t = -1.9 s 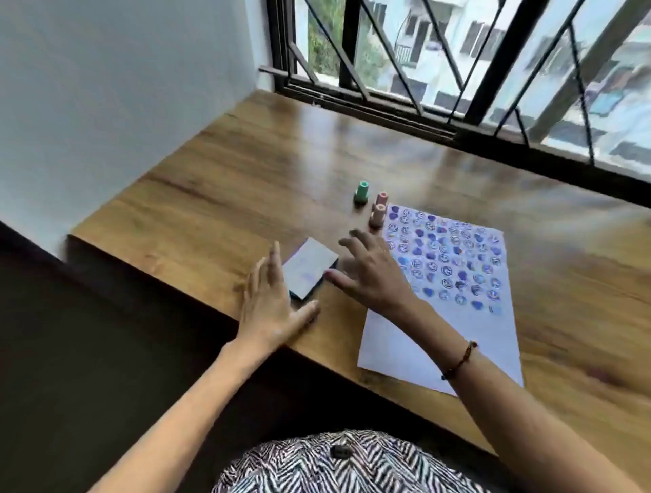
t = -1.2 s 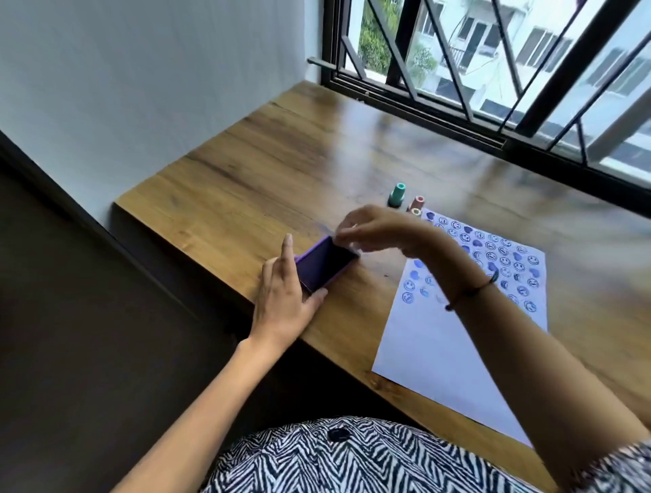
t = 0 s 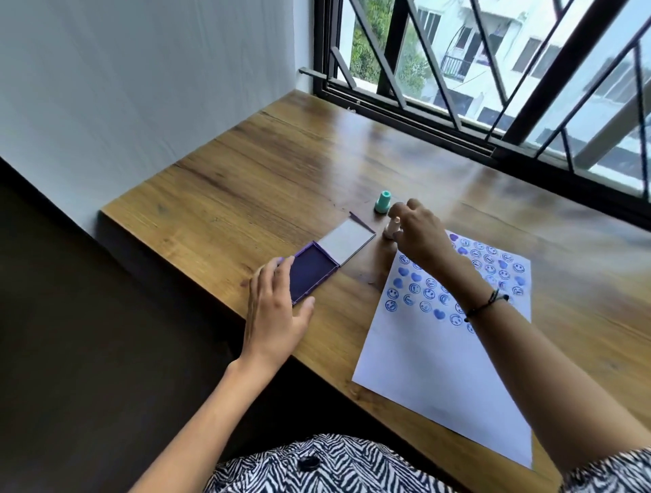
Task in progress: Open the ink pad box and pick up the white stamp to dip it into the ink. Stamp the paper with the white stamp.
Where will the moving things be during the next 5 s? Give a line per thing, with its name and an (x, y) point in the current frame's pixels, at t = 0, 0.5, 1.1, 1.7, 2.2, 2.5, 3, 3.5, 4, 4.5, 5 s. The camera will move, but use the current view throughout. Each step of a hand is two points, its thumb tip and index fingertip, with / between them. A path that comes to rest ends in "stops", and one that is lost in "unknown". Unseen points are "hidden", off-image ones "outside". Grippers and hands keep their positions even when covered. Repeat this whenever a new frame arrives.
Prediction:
white stamp: (393, 229) (332, 264) (292, 251) (298, 249) (289, 263) (282, 278) (281, 265) (300, 262) (293, 265) (336, 270) (407, 304)
white stamp cap: hidden (327, 265) (292, 258) (261, 259) (266, 260) (264, 260) (263, 260) (265, 259) (267, 261) (300, 267) (387, 326)
left hand: (309, 300)/(289, 260) (328, 271)/(325, 249) (288, 258)/(294, 251) (265, 261)/(259, 249) (267, 262)/(264, 252) (265, 263)/(262, 254) (267, 264)/(264, 254) (267, 265)/(265, 257) (270, 265)/(269, 255) (300, 272)/(298, 254) (377, 325)/(389, 312)
right hand: (397, 227)/(394, 216) (337, 266)/(332, 258) (303, 247)/(296, 242) (316, 247)/(308, 252) (307, 259)/(299, 258) (292, 275)/(290, 269) (298, 267)/(288, 263) (319, 258)/(308, 255) (309, 268)/(298, 262) (338, 269)/(333, 261) (418, 307)/(414, 297)

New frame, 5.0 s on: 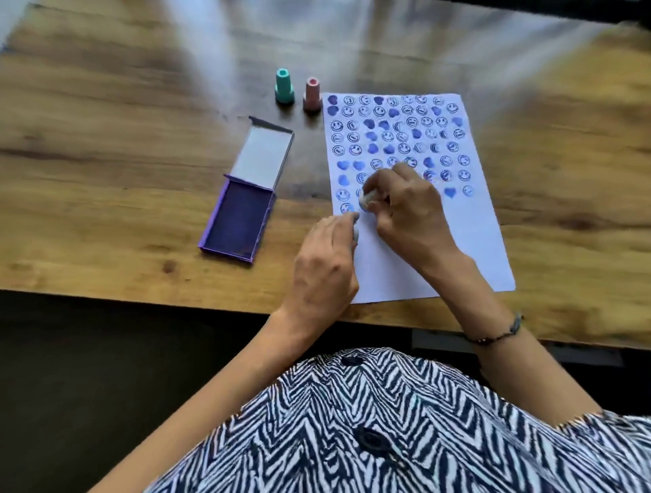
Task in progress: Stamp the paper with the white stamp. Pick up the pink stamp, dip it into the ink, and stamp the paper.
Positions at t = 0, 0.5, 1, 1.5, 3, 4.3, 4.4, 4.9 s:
white stamp: (368, 200) (363, 209) (361, 207) (385, 185) (310, 140) stops
pink stamp: (312, 95) (312, 95) (312, 95) (312, 95) (312, 95) (228, 188) (225, 204) (235, 235)
pink stamp cap: hidden hidden hidden hidden hidden (178, 235) (171, 242) (195, 244)
left hand: (344, 238)/(350, 217) (341, 240)/(345, 221) (339, 242)/(345, 217) (338, 247)/(349, 221) (298, 163)/(300, 140) (181, 232)/(192, 235) (170, 240)/(185, 242) (192, 242)/(202, 240)
right hand: (376, 198)/(368, 189) (374, 196)/(367, 192) (372, 197)/(360, 193) (392, 176)/(378, 173) (312, 127)/(305, 115) (220, 185)/(212, 180) (226, 193)/(219, 197) (237, 232)/(228, 223)

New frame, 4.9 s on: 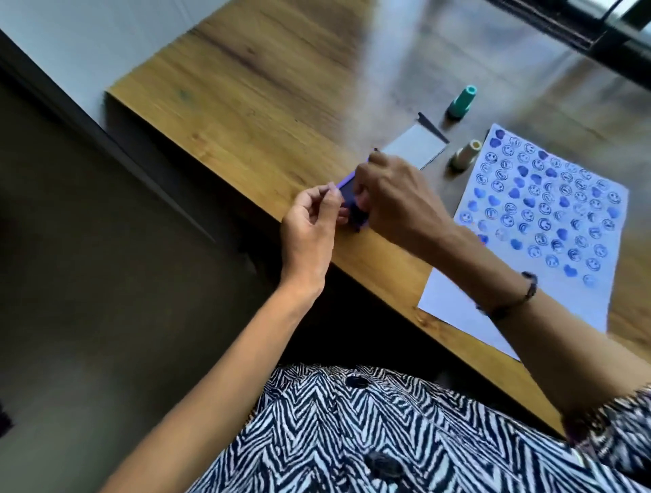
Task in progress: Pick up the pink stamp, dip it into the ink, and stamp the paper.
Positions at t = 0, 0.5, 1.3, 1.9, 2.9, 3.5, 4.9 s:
pink stamp: (362, 199) (359, 199) (374, 191) (380, 175) (515, 247) (500, 246) (583, 272)
pink stamp cap: (332, 188) (336, 190) hidden hidden (485, 276) (482, 273) (490, 265)
left hand: (332, 185)/(338, 189) (333, 188)/(338, 193) (345, 189)/(349, 195) (348, 192)/(352, 195) (493, 278)/(481, 265) (490, 274)/(477, 263) (501, 268)/(492, 256)
right hand: (366, 198)/(363, 186) (363, 188)/(356, 186) (379, 185)/(368, 184) (385, 166)/(374, 165) (517, 244)/(516, 235) (515, 238)/(513, 232) (572, 263)/(573, 253)

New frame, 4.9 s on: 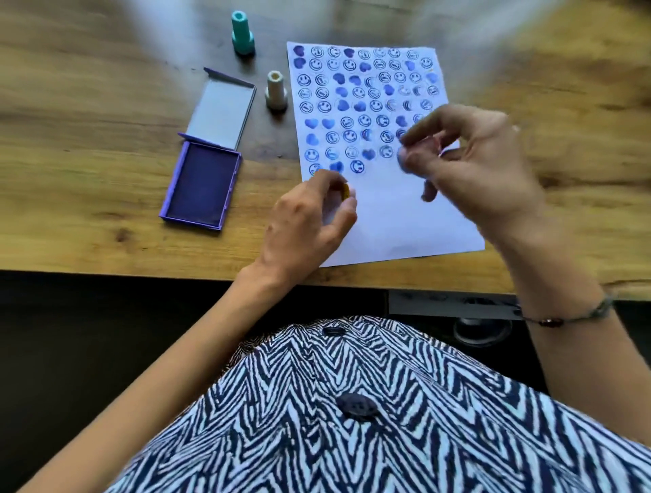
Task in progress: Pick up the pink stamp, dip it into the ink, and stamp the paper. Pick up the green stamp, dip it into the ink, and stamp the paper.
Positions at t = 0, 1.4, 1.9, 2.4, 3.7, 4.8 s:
pink stamp: (417, 155) (282, 120) stops
green stamp: (242, 34) (242, 34) (187, 131) (187, 139) (185, 205) (378, 160)
green stamp cap: hidden hidden (178, 143) (159, 209) (164, 213) (368, 188)
left hand: (355, 191)/(346, 181) (241, 155)/(242, 128) (186, 167)/(157, 136) (164, 213)/(161, 205) (162, 211)/(177, 205) (369, 185)/(358, 184)
right hand: (405, 151)/(400, 143) (242, 13)/outside (192, 140)/(174, 128) (202, 137)/(184, 142) (185, 204)/(175, 198) (380, 161)/(381, 148)

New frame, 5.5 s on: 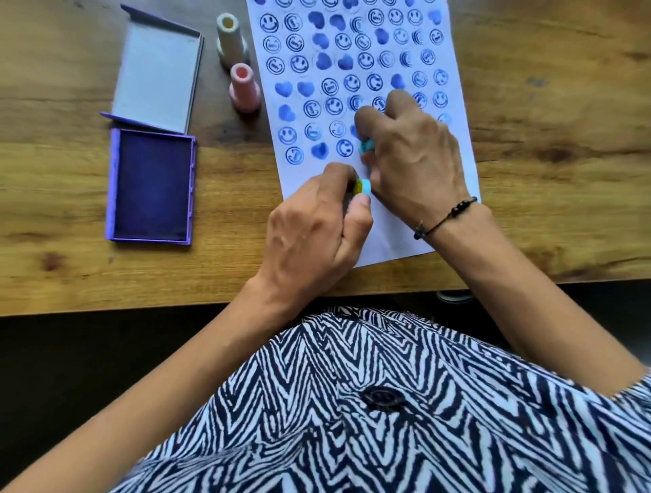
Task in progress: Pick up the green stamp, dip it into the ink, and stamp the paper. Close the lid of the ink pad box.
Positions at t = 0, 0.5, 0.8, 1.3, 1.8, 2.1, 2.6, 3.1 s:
purple ink pad box with hinged lid: (153, 181) (153, 181) (153, 181) (153, 181) (153, 181) (193, 179) (171, 198) (151, 179)
green stamp: (367, 147) (492, 128) (429, 183) (337, 171) (241, 148) (240, 179) stops
green stamp cap: (362, 187) (362, 185) (369, 168) (310, 162) hidden hidden hidden hidden
left hand: (364, 184)/(351, 176) (366, 187)/(352, 175) (367, 173)/(374, 160) (316, 168)/(317, 151) (177, 86)/(129, 46) (194, 68)/(107, 1) (175, 116)/outside (61, 233)/outside
right hand: (377, 145)/(368, 128) (459, 117)/(458, 96) (394, 169)/(405, 158) (315, 161)/(319, 154) (238, 134)/(217, 46) (238, 108)/(237, 42) outside/(71, 93) (144, 240)/(134, 156)

